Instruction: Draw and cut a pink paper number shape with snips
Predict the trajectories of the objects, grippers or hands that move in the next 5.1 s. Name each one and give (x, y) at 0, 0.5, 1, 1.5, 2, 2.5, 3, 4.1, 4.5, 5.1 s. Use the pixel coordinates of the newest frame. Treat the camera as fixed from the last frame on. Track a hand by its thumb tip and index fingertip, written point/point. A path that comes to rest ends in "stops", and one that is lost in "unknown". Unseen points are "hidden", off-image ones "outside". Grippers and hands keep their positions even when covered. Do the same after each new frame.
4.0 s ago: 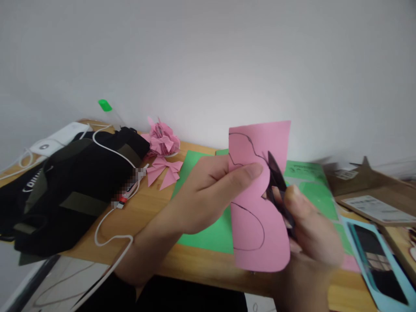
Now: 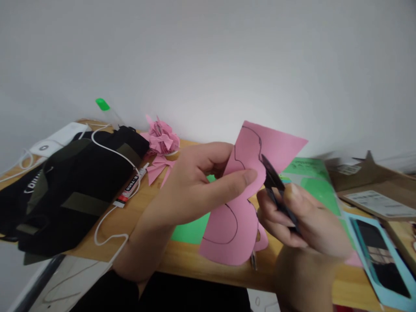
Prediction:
pink paper with drawn number outline: (239, 192) (236, 193) (233, 197) (232, 200) (233, 199) (233, 202) (232, 205) (247, 208) (258, 213) (253, 211)
black snips: (276, 190) (277, 191) (277, 195) (277, 197) (276, 196) (275, 196) (275, 196) (281, 191) (286, 191) (281, 192)
left hand: (259, 172)/(235, 191) (257, 172)/(229, 193) (255, 178)/(217, 192) (254, 180)/(218, 192) (259, 181)/(223, 194) (249, 168)/(212, 195) (252, 164)/(209, 192) (255, 170)/(223, 197) (261, 175)/(229, 205) (257, 175)/(223, 202)
right hand: (289, 182)/(287, 226) (287, 185)/(291, 228) (287, 189)/(293, 230) (290, 195)/(297, 233) (287, 193)/(297, 231) (286, 191)/(294, 230) (289, 192)/(298, 229) (289, 184)/(291, 226) (294, 184)/(294, 225) (287, 183)/(295, 224)

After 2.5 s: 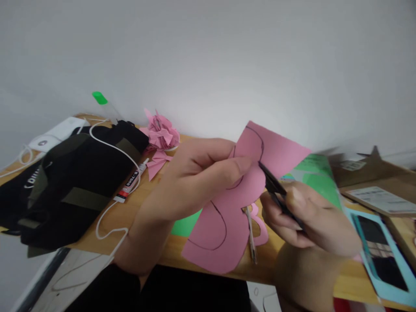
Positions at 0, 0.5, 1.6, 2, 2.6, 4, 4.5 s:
pink paper with drawn number outline: (234, 198) (233, 201) (249, 204) (261, 210) (255, 208) (258, 210) (261, 211)
black snips: (278, 192) (278, 192) (285, 187) (290, 187) (284, 188) (286, 185) (286, 185)
left hand: (252, 163)/(213, 190) (255, 158)/(209, 187) (258, 165)/(223, 192) (264, 169)/(229, 201) (260, 169)/(224, 198) (264, 171)/(227, 198) (268, 171)/(235, 196)
right hand: (291, 187)/(297, 226) (294, 188)/(302, 226) (294, 180)/(294, 223) (299, 180)/(297, 222) (292, 178)/(298, 221) (294, 175)/(297, 220) (291, 174)/(297, 215)

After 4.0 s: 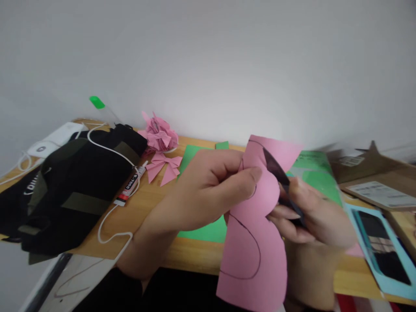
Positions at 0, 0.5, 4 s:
pink paper with drawn number outline: (256, 210) (259, 210) (271, 209)
left hand: (261, 171)/(225, 199) (264, 170)/(233, 196) (269, 161)/(246, 197)
right hand: (290, 173)/(296, 218) (288, 173)/(295, 213) (284, 167)/(290, 214)

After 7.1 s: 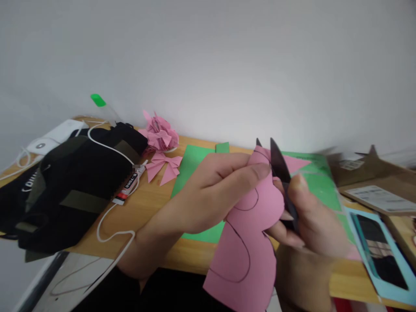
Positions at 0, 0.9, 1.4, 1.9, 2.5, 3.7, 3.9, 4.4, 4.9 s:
pink paper with drawn number outline: (254, 222) (252, 223) (246, 227) (242, 228) (232, 222) (228, 222) (228, 221) (226, 222) (224, 224)
black snips: (283, 185) (284, 184) (282, 187) (281, 188) (278, 188) (274, 189) (274, 189) stops
left hand: (271, 165)/(246, 202) (274, 165)/(247, 202) (272, 168)/(243, 201) (271, 172)/(245, 205) (259, 167)/(231, 195) (256, 169)/(225, 194) (257, 167)/(227, 193) (260, 171)/(226, 195) (260, 169)/(228, 196)
right hand: (292, 170)/(289, 220) (293, 168)/(289, 218) (295, 174)/(291, 223) (291, 175)/(290, 224) (288, 176)/(294, 223) (280, 177)/(293, 223) (280, 177)/(292, 222) (278, 177)/(290, 224) (286, 178)/(290, 222)

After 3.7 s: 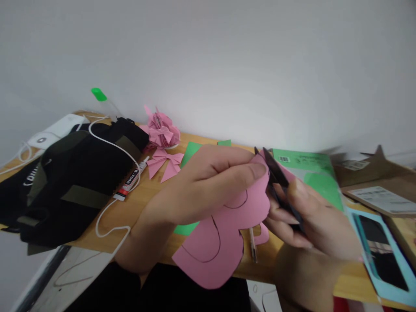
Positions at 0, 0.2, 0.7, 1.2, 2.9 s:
pink paper with drawn number outline: (232, 220) (232, 220) (230, 221) (228, 222) (210, 231)
black snips: (280, 187) (280, 187) (281, 189) (281, 190) (284, 202)
left hand: (262, 167)/(229, 192) (263, 164)/(231, 191) (266, 168)/(230, 193) (266, 167)/(232, 194) (262, 187)/(214, 204)
right hand: (288, 175)/(298, 223) (288, 175)/(297, 222) (285, 175)/(295, 223) (294, 176)/(295, 222) (293, 196)/(306, 230)

